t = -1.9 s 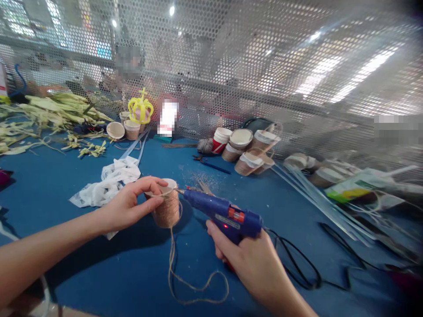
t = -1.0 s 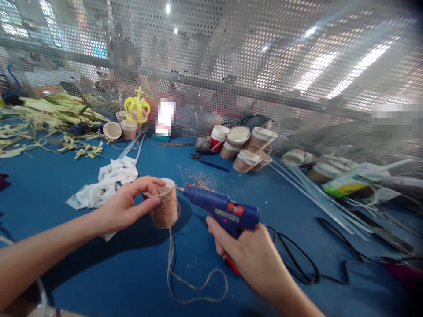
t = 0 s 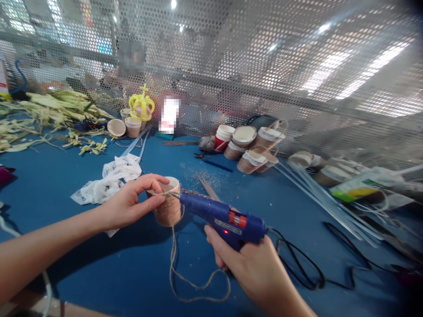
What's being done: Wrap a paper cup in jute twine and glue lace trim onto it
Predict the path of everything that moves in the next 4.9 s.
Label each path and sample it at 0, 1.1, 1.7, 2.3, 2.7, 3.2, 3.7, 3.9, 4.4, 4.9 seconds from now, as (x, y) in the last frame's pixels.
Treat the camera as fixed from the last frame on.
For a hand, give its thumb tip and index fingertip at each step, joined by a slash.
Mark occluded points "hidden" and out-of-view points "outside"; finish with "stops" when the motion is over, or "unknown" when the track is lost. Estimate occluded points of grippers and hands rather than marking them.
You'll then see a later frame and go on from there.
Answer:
twine-wrapped paper cup: (169, 205) (168, 206) (168, 206) (167, 206) (167, 205) (167, 205) (165, 202) (165, 203) (166, 207) (169, 217)
blue hot glue gun: (226, 219) (231, 208) (229, 207) (230, 208) (230, 209) (236, 201) (237, 183) (237, 187) (241, 191) (241, 191)
jute twine strand: (181, 281) (183, 279) (183, 278) (183, 279) (183, 278) (182, 278) (183, 284) (182, 286) (185, 284) (205, 272)
left hand: (162, 195)/(159, 201) (160, 194)/(154, 201) (160, 194)/(154, 201) (159, 193)/(155, 199) (159, 194)/(155, 200) (159, 193)/(155, 199) (157, 195)/(153, 200) (157, 196)/(153, 200) (160, 201)/(157, 206) (163, 209)/(158, 214)
right hand: (206, 226)/(210, 234) (213, 215)/(225, 248) (212, 214)/(223, 244) (212, 216)/(220, 237) (212, 217)/(219, 237) (218, 211)/(219, 224) (234, 186)/(240, 196) (233, 187)/(238, 192) (186, 204)/(185, 208) (191, 201)/(194, 209)

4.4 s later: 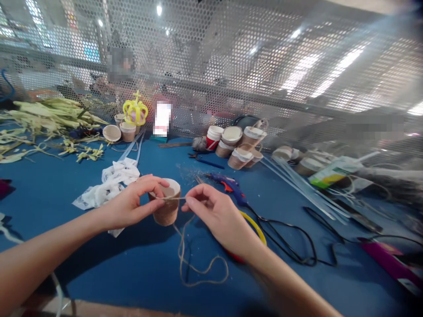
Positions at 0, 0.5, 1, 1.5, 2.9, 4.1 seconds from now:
twine-wrapped paper cup: (167, 204) (170, 212) (172, 221) (170, 221) (164, 224) (164, 205)
blue hot glue gun: (230, 185) (230, 185) (230, 185) (230, 185) (230, 185) (228, 164)
jute twine strand: (189, 268) (205, 255) (210, 255) (211, 253) (207, 258) (196, 261)
left hand: (162, 200)/(159, 204) (165, 206)/(161, 211) (166, 210)/(159, 216) (164, 207)/(157, 212) (169, 209)/(164, 214) (162, 198)/(159, 204)
right hand: (185, 200)/(184, 203) (189, 196)/(193, 204) (190, 199)/(191, 207) (189, 200)/(195, 206) (183, 211)/(186, 214) (227, 180)/(231, 180)

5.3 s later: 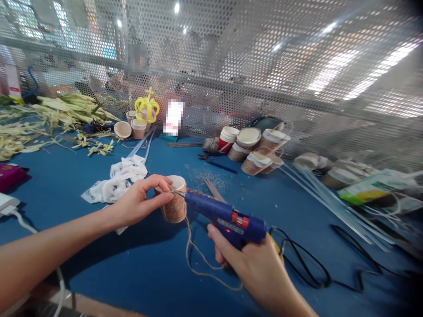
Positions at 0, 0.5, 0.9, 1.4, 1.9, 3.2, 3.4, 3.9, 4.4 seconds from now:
blue hot glue gun: (227, 218) (227, 218) (228, 217) (226, 219) (227, 218) (232, 211) (232, 214) (232, 212) (231, 210)
right hand: (208, 224)/(215, 236) (212, 222)/(212, 230) (211, 221)/(213, 227) (210, 226)/(213, 240) (213, 224)/(216, 240) (215, 216)/(218, 230) (215, 219)/(219, 233) (215, 219)/(223, 240) (215, 216)/(219, 231)

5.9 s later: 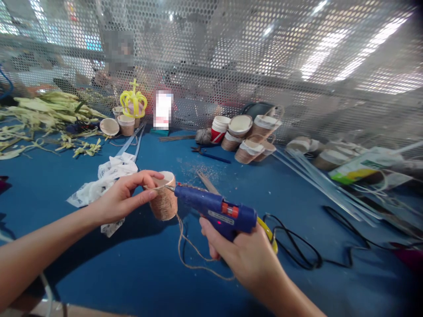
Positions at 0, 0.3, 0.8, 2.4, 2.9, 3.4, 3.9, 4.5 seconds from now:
twine-wrapped paper cup: (165, 199) (165, 199) (164, 198) (159, 196) (159, 199) (162, 204) (164, 221) (164, 234)
blue hot glue gun: (217, 210) (215, 211) (218, 209) (231, 174) (234, 178) stops
jute twine strand: (191, 267) (191, 267) (191, 267) (191, 270) (188, 270) (210, 262) (208, 260) (207, 257)
left hand: (155, 191)/(151, 196) (156, 191)/(152, 197) (156, 190)/(151, 197) (153, 190)/(151, 195) (155, 195)/(153, 201) (156, 201)/(152, 206) (158, 209)/(151, 214) (156, 211)/(149, 214)
right hand: (203, 219)/(208, 238) (199, 222)/(207, 241) (203, 217)/(208, 235) (229, 169)/(231, 177) (174, 201)/(173, 205) (183, 193)/(185, 203) (187, 198)/(188, 208) (186, 205)/(181, 210)

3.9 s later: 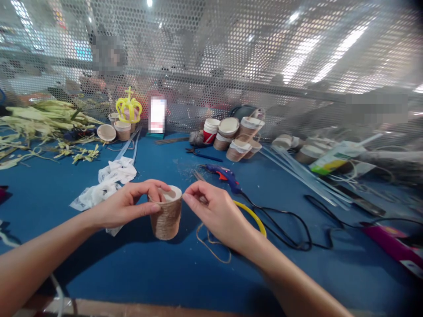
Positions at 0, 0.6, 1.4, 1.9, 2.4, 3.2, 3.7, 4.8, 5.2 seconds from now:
twine-wrapped paper cup: (166, 215) (166, 226) (166, 222) (161, 227) (159, 223) (166, 199) (166, 202) (162, 191) (162, 191)
blue hot glue gun: (225, 174) (225, 174) (225, 174) (225, 174) (225, 174) (225, 174) (225, 173) (205, 204) (207, 201)
jute twine strand: (206, 244) (205, 242) (201, 242) (192, 242) (189, 246) (183, 268) (189, 269) (190, 257) (189, 256)
left hand: (160, 204)/(154, 210) (159, 206)/(152, 209) (158, 207)/(157, 206) (167, 215)/(161, 211) (161, 204)/(158, 212) (156, 189)/(155, 194) (157, 194)/(157, 199) (157, 186)/(157, 192) (156, 186)/(156, 190)
right hand: (185, 193)/(186, 202) (185, 200)/(180, 205) (184, 200)/(181, 208) (176, 205)/(175, 218) (173, 212)/(168, 201) (193, 237)/(187, 242) (222, 173)/(223, 170) (191, 212)/(193, 216) (193, 206)/(198, 213)

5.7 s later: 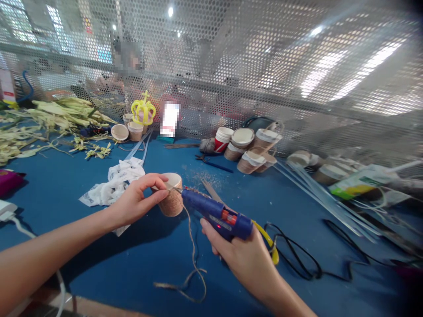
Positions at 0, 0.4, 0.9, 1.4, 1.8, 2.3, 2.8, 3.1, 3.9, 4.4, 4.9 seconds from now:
blue hot glue gun: (217, 215) (217, 215) (222, 210) (224, 204) (224, 203) (224, 206) (223, 208) (219, 214) (222, 209) (222, 200) (237, 177)
right hand: (202, 221)/(204, 229) (201, 220)/(205, 227) (206, 214)/(211, 220) (209, 211)/(214, 224) (208, 213)/(209, 221) (208, 213)/(214, 226) (205, 216)/(212, 232) (203, 225)/(207, 237) (205, 218)/(210, 233) (206, 208)/(211, 224) (232, 182)/(233, 193)

